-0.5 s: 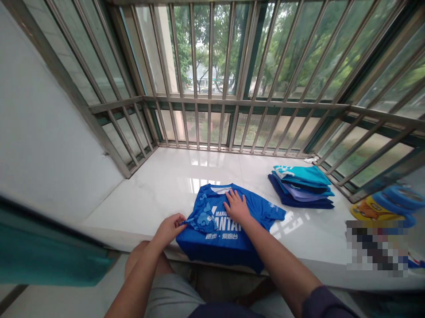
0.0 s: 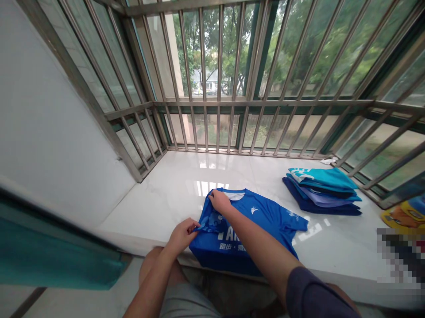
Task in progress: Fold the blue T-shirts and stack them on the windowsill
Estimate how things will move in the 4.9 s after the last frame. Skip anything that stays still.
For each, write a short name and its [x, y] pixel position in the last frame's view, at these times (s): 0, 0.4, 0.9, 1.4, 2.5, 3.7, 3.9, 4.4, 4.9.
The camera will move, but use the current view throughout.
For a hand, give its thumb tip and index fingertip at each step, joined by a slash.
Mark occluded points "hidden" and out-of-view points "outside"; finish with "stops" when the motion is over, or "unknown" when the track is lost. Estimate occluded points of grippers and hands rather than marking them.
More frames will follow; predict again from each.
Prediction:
blue marathon T-shirt: [243, 231] [242, 232] [236, 232] [230, 224] [230, 224] [234, 226] [238, 227] [234, 225] [233, 226]
left hand: [197, 231]/[200, 228] [193, 233]/[198, 235] [214, 213]/[215, 204] [210, 196]/[206, 186] unknown
right hand: [209, 196]/[211, 196] [206, 193]/[206, 190] [252, 223]/[254, 209] [245, 202]/[247, 192] [279, 198]/[282, 202] [277, 220]/[269, 214] [280, 223]/[271, 212] [280, 227]/[275, 223] [270, 232]/[264, 225]

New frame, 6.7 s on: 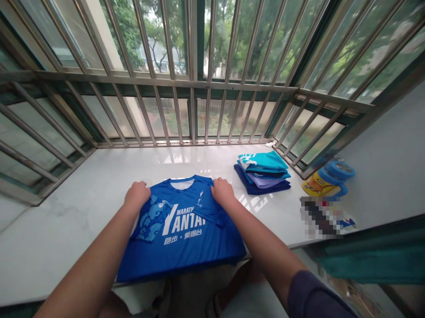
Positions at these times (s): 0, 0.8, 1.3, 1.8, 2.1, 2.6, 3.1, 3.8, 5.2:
blue marathon T-shirt: [183, 228] [185, 236] [186, 240] [186, 224] [185, 234] [186, 237] [187, 228] [188, 239] [188, 223]
left hand: [151, 188]/[149, 187] [140, 223]/[139, 224] [151, 213]/[152, 207] [153, 182]/[152, 183] [139, 208]/[144, 206] [148, 216]/[154, 210] [153, 194]/[151, 194] [138, 249]/[147, 242] [138, 236]/[143, 233]
right hand: [212, 187]/[214, 185] [227, 202]/[224, 202] [218, 202]/[215, 194] [215, 176]/[215, 175] [227, 196]/[222, 196] [224, 206]/[220, 204] [218, 188]/[218, 185] [231, 234]/[226, 229] [231, 225]/[224, 221]

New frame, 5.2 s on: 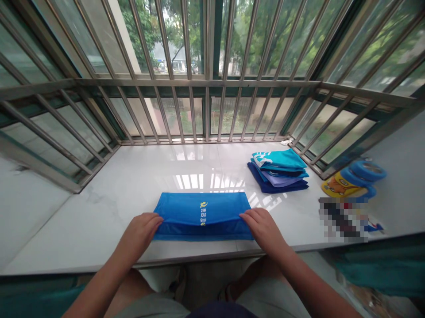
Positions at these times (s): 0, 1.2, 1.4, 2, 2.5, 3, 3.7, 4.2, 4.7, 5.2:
blue marathon T-shirt: [204, 216] [216, 224] [215, 231] [216, 242] [216, 217] [194, 221] [190, 218] [194, 215] [193, 220] [195, 223]
left hand: [160, 224]/[164, 222] [175, 258]/[190, 246] [169, 265]/[183, 257] [165, 218]/[167, 221] [164, 227]/[161, 222] [185, 230]/[191, 228] [168, 229]/[162, 232] [189, 207]/[193, 198] [181, 216]/[168, 207] [210, 207]/[214, 198]
right hand: [246, 220]/[238, 216] [254, 219]/[255, 205] [259, 246]/[254, 225] [260, 211]/[260, 214] [253, 200]/[255, 203] [186, 198]/[191, 188] [191, 217]/[190, 206] [181, 226]/[187, 207] [211, 216]/[208, 202] [180, 266]/[184, 230]

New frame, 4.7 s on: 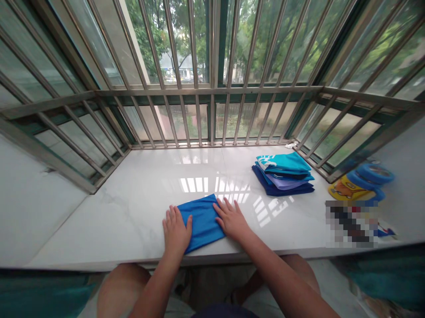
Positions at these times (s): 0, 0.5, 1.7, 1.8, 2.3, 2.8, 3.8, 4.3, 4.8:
blue marathon T-shirt: [199, 222] [201, 224] [209, 235] [209, 227] [263, 152] [287, 163] [287, 168] stops
left hand: [188, 217]/[175, 208] [216, 209]/[220, 200] [168, 208]/[165, 202] stops
right hand: [216, 218]/[213, 203] [188, 265]/[191, 230] [210, 252]/[204, 246] [223, 229]/[218, 223] [262, 134]/[261, 139] unknown

